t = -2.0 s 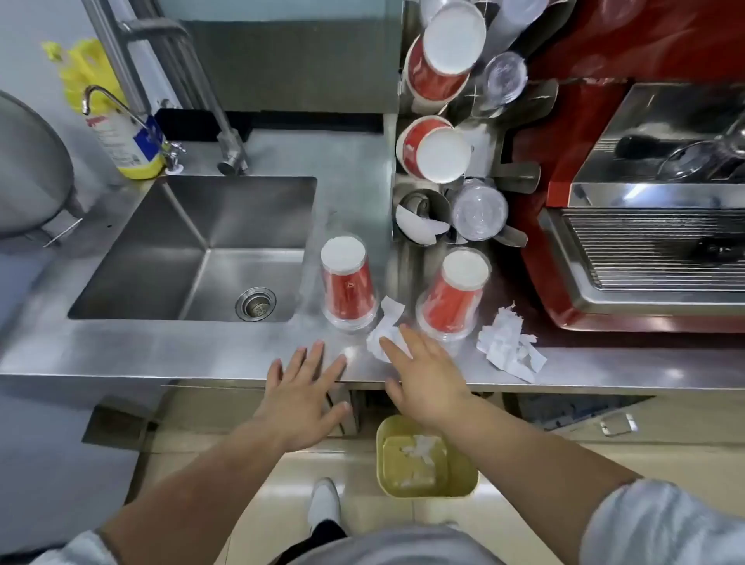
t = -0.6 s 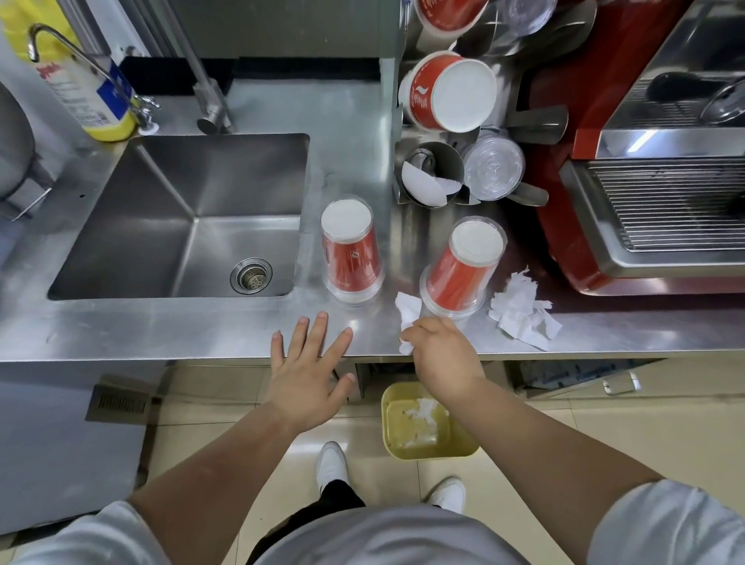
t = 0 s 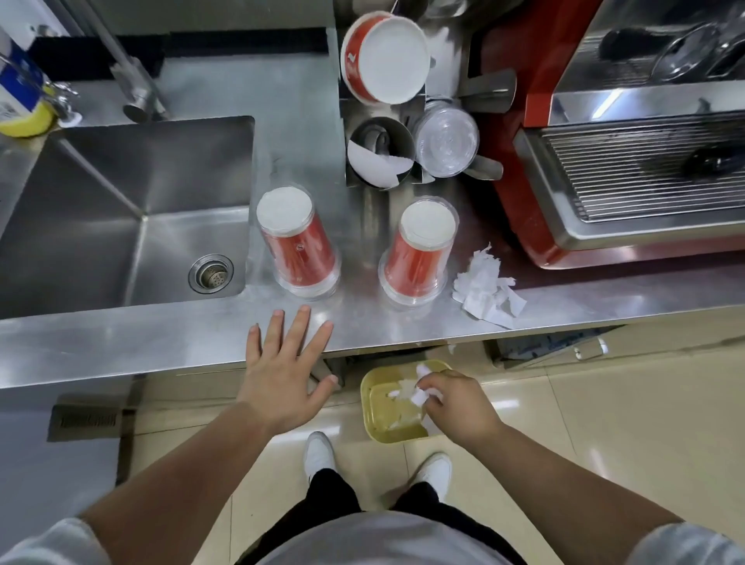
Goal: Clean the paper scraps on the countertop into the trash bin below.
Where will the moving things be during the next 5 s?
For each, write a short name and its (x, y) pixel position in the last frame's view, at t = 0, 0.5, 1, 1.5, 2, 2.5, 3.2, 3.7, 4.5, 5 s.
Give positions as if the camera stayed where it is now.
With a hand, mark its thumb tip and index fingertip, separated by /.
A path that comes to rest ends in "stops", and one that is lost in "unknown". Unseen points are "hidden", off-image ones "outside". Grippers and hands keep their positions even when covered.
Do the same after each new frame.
small white paper scraps: (424, 391) (424, 396) (400, 399) (400, 399) (400, 399) (400, 399) (400, 399) (400, 399) hidden hidden
pile of torn white paper scraps: (487, 290) (487, 290) (487, 290) (487, 290) (487, 290) (475, 281) (458, 338) (435, 390) (415, 389) (404, 397)
right hand: (432, 397)/(417, 386) (429, 379)/(420, 376) (422, 391)/(416, 377) (437, 383)/(431, 380) (464, 336)/(463, 341) (476, 315)/(469, 275) (456, 349)/(457, 349) (440, 399)/(429, 385) (420, 394)/(415, 376) (424, 390)/(420, 375)

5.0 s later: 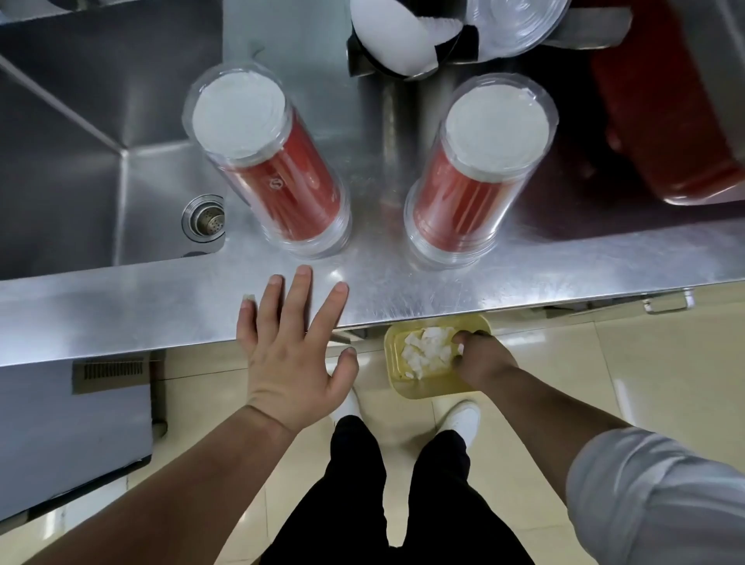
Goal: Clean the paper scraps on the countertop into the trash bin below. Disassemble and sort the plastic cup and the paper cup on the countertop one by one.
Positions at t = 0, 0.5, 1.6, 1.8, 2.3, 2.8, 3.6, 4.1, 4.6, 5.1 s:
clear plastic cup: (480, 169) (480, 169) (480, 169) (472, 188) (471, 187) (485, 155) (421, 58) (158, 291) (163, 284) (180, 296)
left hand: (346, 348)/(336, 286) (345, 360)/(338, 296) (459, 247)/(409, 160) (462, 252)/(421, 167) (459, 250)/(442, 194) (468, 225)/(436, 139) (414, 228)/(354, 87) (190, 372)/(125, 281) (169, 332)/(129, 268) (171, 347)/(150, 286)
right hand: (459, 355)/(454, 336) (471, 366)/(465, 347) (518, 178)/(522, 53) (481, 194)/(489, 56) (489, 187)/(488, 70) (514, 144)/outside unknown

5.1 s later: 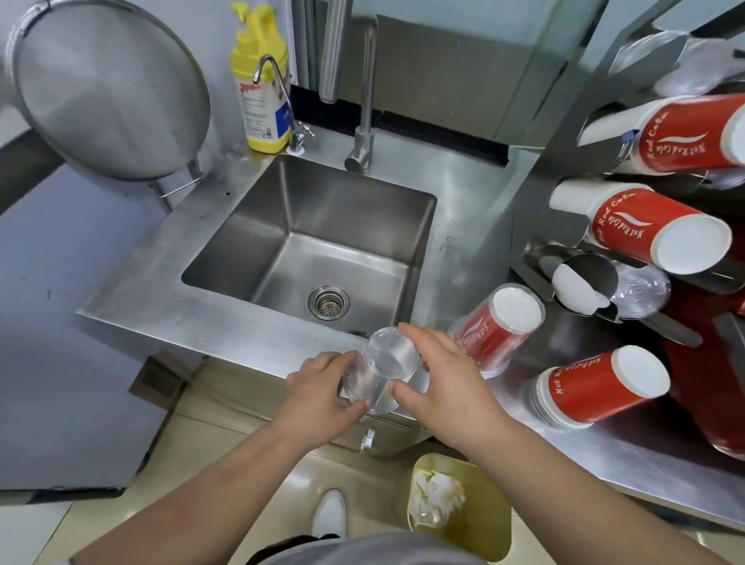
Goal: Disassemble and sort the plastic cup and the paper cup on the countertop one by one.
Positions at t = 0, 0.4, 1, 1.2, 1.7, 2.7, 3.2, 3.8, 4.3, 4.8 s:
clear plastic cup: (495, 328) (495, 328) (495, 328) (495, 328) (495, 328) (509, 328) (530, 314) (559, 299) (493, 278) (417, 317)
left hand: (366, 402)/(358, 353) (365, 401)/(359, 353) (352, 379)/(354, 346) (365, 336)/(375, 326) (513, 324)/(518, 261) (518, 336)/(534, 270) (543, 326)/(564, 251) (573, 311)/(602, 217) (518, 290)/(525, 165) (430, 327)/(424, 232)
right hand: (393, 379)/(396, 319) (394, 377)/(395, 318) (415, 368)/(410, 317) (469, 371)/(459, 351) (518, 373)/(523, 339) (488, 373)/(505, 330) (508, 370)/(536, 319) (570, 343)/(570, 304) (507, 328)/(503, 290) (443, 357)/(440, 328)

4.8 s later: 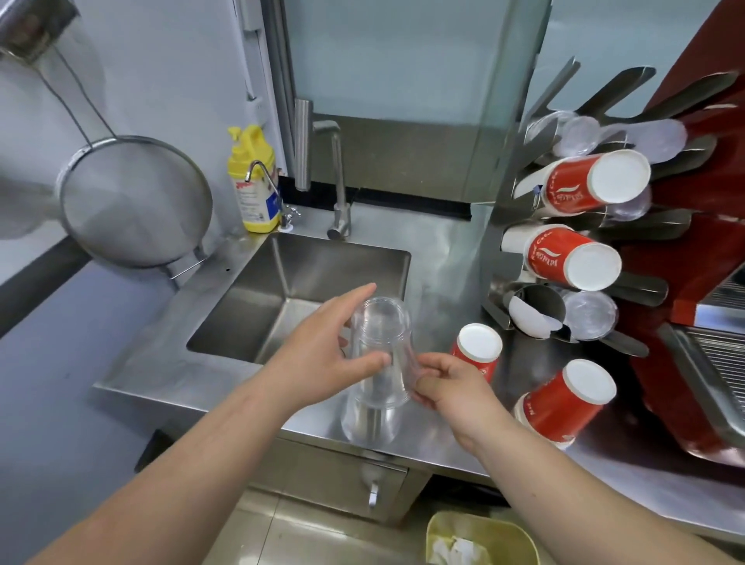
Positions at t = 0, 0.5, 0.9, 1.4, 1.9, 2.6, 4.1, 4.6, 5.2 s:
clear plastic cup: (381, 351) (380, 376) (385, 386) (381, 388) (381, 390) (403, 393) stops
red paper cup: (475, 353) (475, 353) (475, 353) (475, 353) (475, 353) (475, 353) (474, 342) (508, 318) (567, 385)
left hand: (387, 355)/(374, 280) (390, 385)/(380, 318) (389, 403)/(384, 338) (386, 404)/(382, 342) (387, 401)/(382, 342) (452, 351)/(460, 307) (479, 349)/(492, 308) (518, 329)/(540, 277) (581, 410)/(611, 340)
right hand: (416, 388)/(413, 363) (413, 410)/(404, 397) (401, 405)/(401, 403) (402, 408)/(396, 403) (400, 410)/(399, 407) (494, 375)/(490, 365) (466, 377)/(479, 337) (496, 357)/(510, 312) (549, 432)/(561, 373)

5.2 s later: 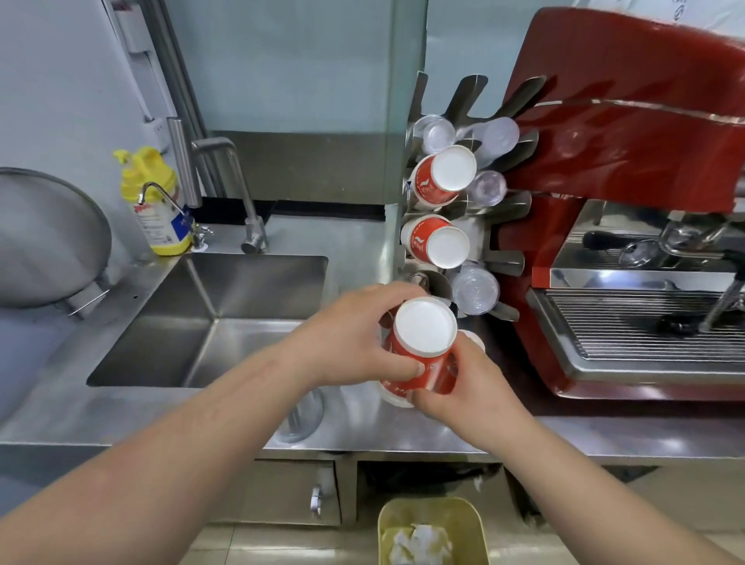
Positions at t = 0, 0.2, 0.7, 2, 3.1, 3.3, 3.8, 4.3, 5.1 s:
red paper cup: (417, 350) (414, 387) (403, 407) (401, 402) stops
red paper cup: (468, 347) (468, 347) (468, 347) (468, 347) (459, 368) (460, 369) (475, 350) (481, 329) (401, 343)
left hand: (418, 367)/(436, 305) (418, 407)/(428, 351) (406, 424)/(411, 370) (450, 351)/(456, 319) (467, 370)/(474, 335) (472, 371)/(481, 335) (485, 354)/(496, 301) (491, 333)/(508, 266) (405, 341)/(406, 279)
right hand: (411, 394)/(419, 342) (409, 432)/(416, 373) (399, 444)/(408, 392) (485, 381)/(494, 386) (452, 410)/(465, 374) (454, 412)/(466, 376) (467, 395)/(484, 353) (473, 374)/(489, 326) (412, 393)/(416, 348)

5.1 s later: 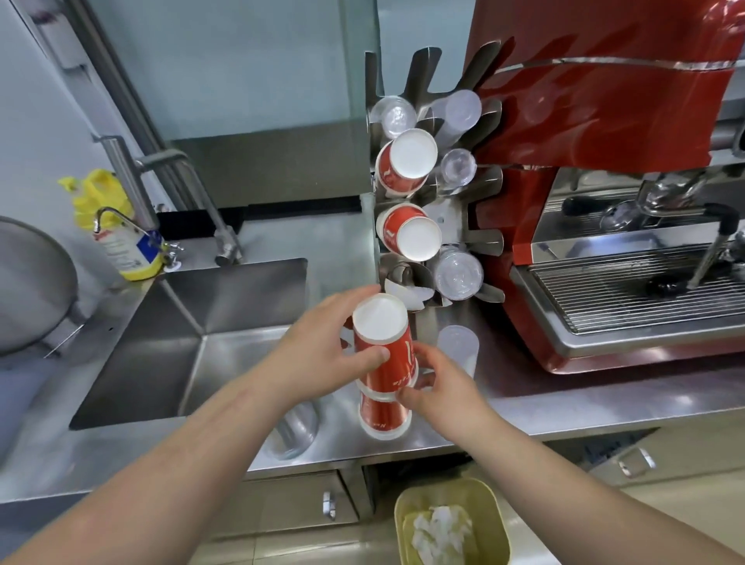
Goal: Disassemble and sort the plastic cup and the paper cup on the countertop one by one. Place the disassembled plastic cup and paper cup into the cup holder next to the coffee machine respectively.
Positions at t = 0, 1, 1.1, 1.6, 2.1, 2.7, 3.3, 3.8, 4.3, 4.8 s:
red paper cup: (384, 346) (394, 392) stops
frosted plastic cup: (456, 351) (456, 351) (456, 351) (456, 351) (466, 361) (485, 355) (459, 315) (335, 275) (304, 290) (313, 319)
left hand: (385, 347)/(378, 280) (394, 400)/(390, 342) (394, 399)/(391, 340) (412, 345)/(417, 322) (463, 363)/(468, 320) (477, 366)/(493, 314) (451, 332)/(469, 253) (350, 280)/(349, 205) (328, 287)/(327, 234) (336, 325)/(339, 279)
right hand: (401, 396)/(401, 348) (402, 428)/(403, 399) (404, 430)/(402, 397) (470, 413)/(468, 407) (461, 412)/(467, 378) (465, 394)/(478, 354) (458, 356)/(473, 306) (371, 326)/(379, 279) (343, 327)/(348, 294) (349, 341)/(352, 322)

